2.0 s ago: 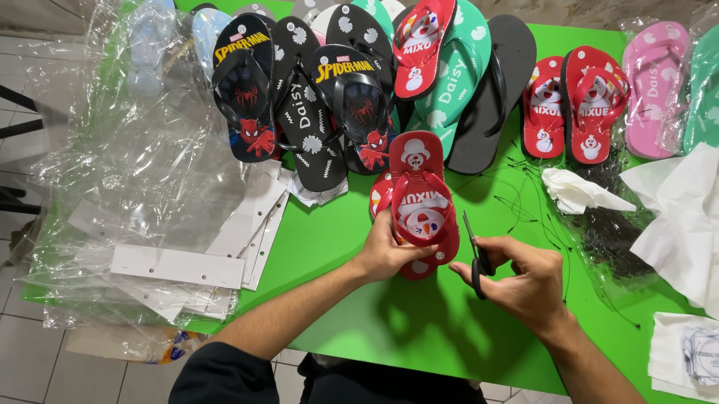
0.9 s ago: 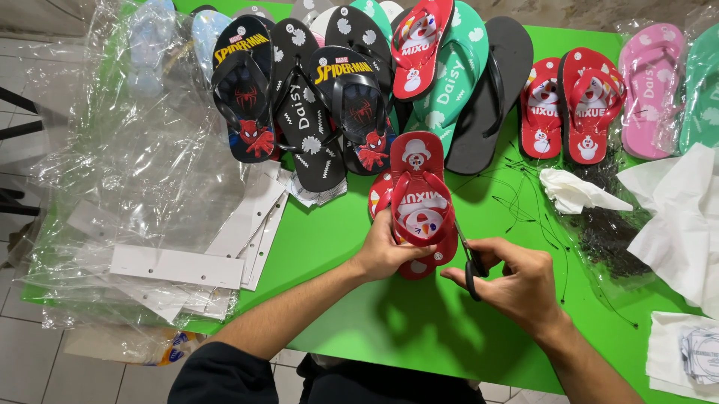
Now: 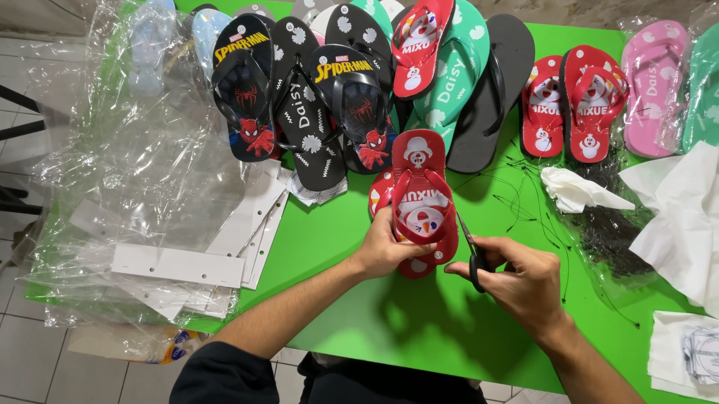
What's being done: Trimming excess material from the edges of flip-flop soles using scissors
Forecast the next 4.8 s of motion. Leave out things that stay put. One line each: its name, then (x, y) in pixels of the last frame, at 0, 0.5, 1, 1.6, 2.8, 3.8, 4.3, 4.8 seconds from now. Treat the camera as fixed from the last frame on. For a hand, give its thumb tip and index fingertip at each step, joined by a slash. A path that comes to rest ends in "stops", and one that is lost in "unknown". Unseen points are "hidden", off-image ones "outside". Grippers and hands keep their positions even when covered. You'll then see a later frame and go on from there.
left hand: (438, 246)/(437, 218) (440, 250)/(436, 215) (439, 248)/(437, 215) (441, 247)/(438, 219) (438, 246)/(434, 219) (437, 242)/(432, 201) (439, 244)/(435, 205) (440, 246)/(437, 210)
right hand: (452, 273)/(475, 241) (444, 275)/(470, 245) (456, 266)/(471, 243) (459, 263)/(471, 246) stops

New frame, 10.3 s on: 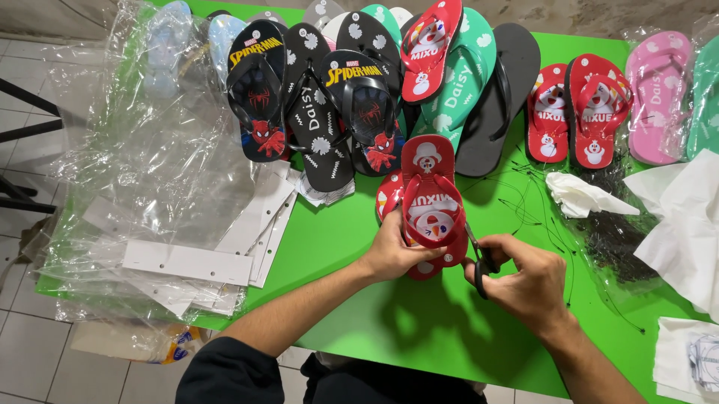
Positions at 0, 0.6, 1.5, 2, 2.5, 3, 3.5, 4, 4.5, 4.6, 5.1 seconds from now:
red Mixue flip-flop: (431, 199) (433, 196) (434, 195) (437, 194) (434, 191) (438, 195) (436, 194) (442, 199) (458, 241) (458, 246) (446, 237)
black-handled scissors: (480, 257) (483, 254) (481, 256) (481, 255) (486, 253) (483, 255) (483, 255) (490, 249) (549, 225) (549, 224) (514, 234)
left hand: (446, 250)/(444, 210) (447, 249)/(437, 192) (442, 246)/(437, 204) (448, 246)/(442, 200) (445, 245)/(441, 204) (449, 250)/(444, 205) (448, 247)/(443, 204) (451, 253)/(450, 210) (414, 259)/(468, 206) (411, 263)/(469, 207) (399, 296)/(443, 201)
right hand: (468, 263)/(478, 250) (469, 261)/(484, 243) (469, 258)/(480, 251) (469, 260)/(480, 248) (472, 255)/(484, 247) (469, 257)/(481, 247) (470, 258)/(480, 245) (478, 249)/(489, 242) (541, 221)/(526, 216) (536, 222)/(525, 214) (497, 229)/(494, 227)

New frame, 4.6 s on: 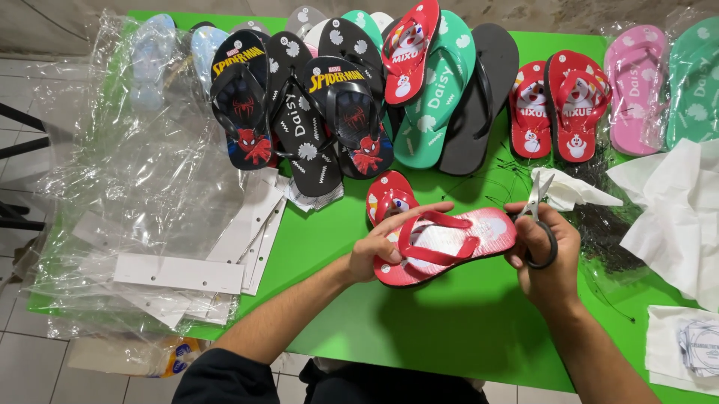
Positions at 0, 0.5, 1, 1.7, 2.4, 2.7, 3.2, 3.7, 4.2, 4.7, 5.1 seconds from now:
red Mixue flip-flop: (445, 244) (434, 235) (417, 232) (426, 220) stops
black-handled scissors: (534, 218) (501, 229) (492, 235) (500, 254) (476, 258) (474, 254) (481, 255) (482, 257) (483, 264) (476, 263) (473, 263)
left hand: (398, 262)/(454, 204) (388, 295)/(428, 199) (440, 251)/(424, 250) (440, 242)/(437, 244) (437, 236)/(438, 235) (441, 240)/(436, 233) (436, 248)/(412, 208) (433, 239)/(414, 183) stops
right hand: (521, 217)/(511, 209) (484, 225)/(481, 224) (471, 240)/(474, 228) (465, 267)/(482, 241) (458, 263)/(466, 243) (473, 256)/(470, 242) (480, 253)/(476, 244) (475, 260)/(477, 247) (465, 276)/(479, 250) (452, 283)/(475, 253) (451, 277)/(474, 255)

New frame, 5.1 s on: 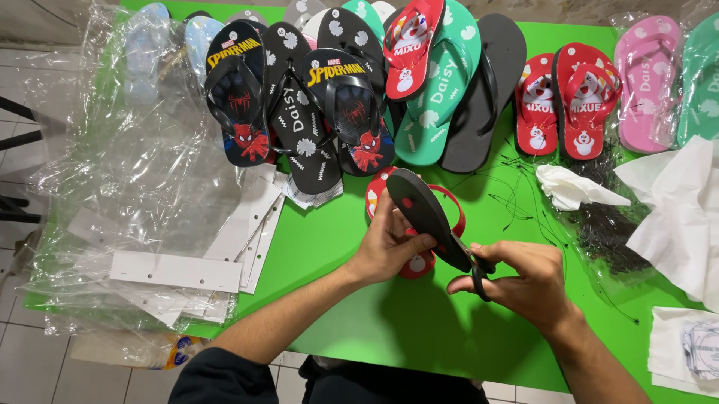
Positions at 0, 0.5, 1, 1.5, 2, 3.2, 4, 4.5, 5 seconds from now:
red Mixue flip-flop: (429, 219) (431, 218) (431, 217) (427, 213) (423, 222) (427, 223) (423, 244) (419, 229) (418, 229)
left hand: (433, 240)/(417, 185) (434, 239)/(419, 184) (433, 235)/(419, 182) (428, 231)/(412, 178) (435, 240)/(429, 193) (436, 242)/(436, 208) (435, 248)/(409, 232) (419, 236)/(421, 239) (419, 242)/(422, 242)
right hand: (452, 278)/(477, 256) (451, 277)/(476, 255) (456, 269)/(478, 254) (456, 270)/(480, 254) (460, 269)/(484, 249) (460, 269)/(482, 252) (464, 265)/(486, 251) (467, 267)/(483, 254) (453, 271)/(470, 256)

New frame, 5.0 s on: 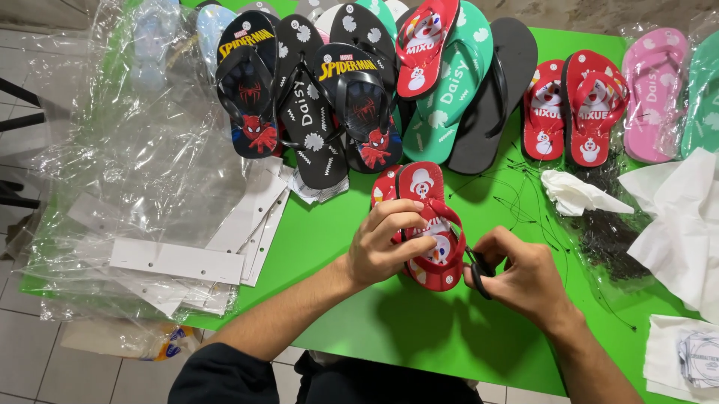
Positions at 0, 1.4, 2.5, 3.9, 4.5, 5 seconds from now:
red Mixue flip-flop: (429, 227) (425, 229) (426, 230) (434, 242) (437, 254) (447, 296)
black-handled scissors: (477, 266) (473, 267) (480, 268) (495, 246) (484, 259) (518, 234)
left hand: (430, 240)/(432, 240) (430, 248)/(428, 241) (420, 236)/(430, 243) (424, 250)/(435, 255) (432, 255)/(431, 257) (444, 273)/(446, 269)
right hand: (459, 271)/(477, 256) (448, 282)/(467, 253) (455, 281)/(473, 257) (471, 269)/(488, 236) (473, 291)/(478, 247) (496, 247)/(504, 229)

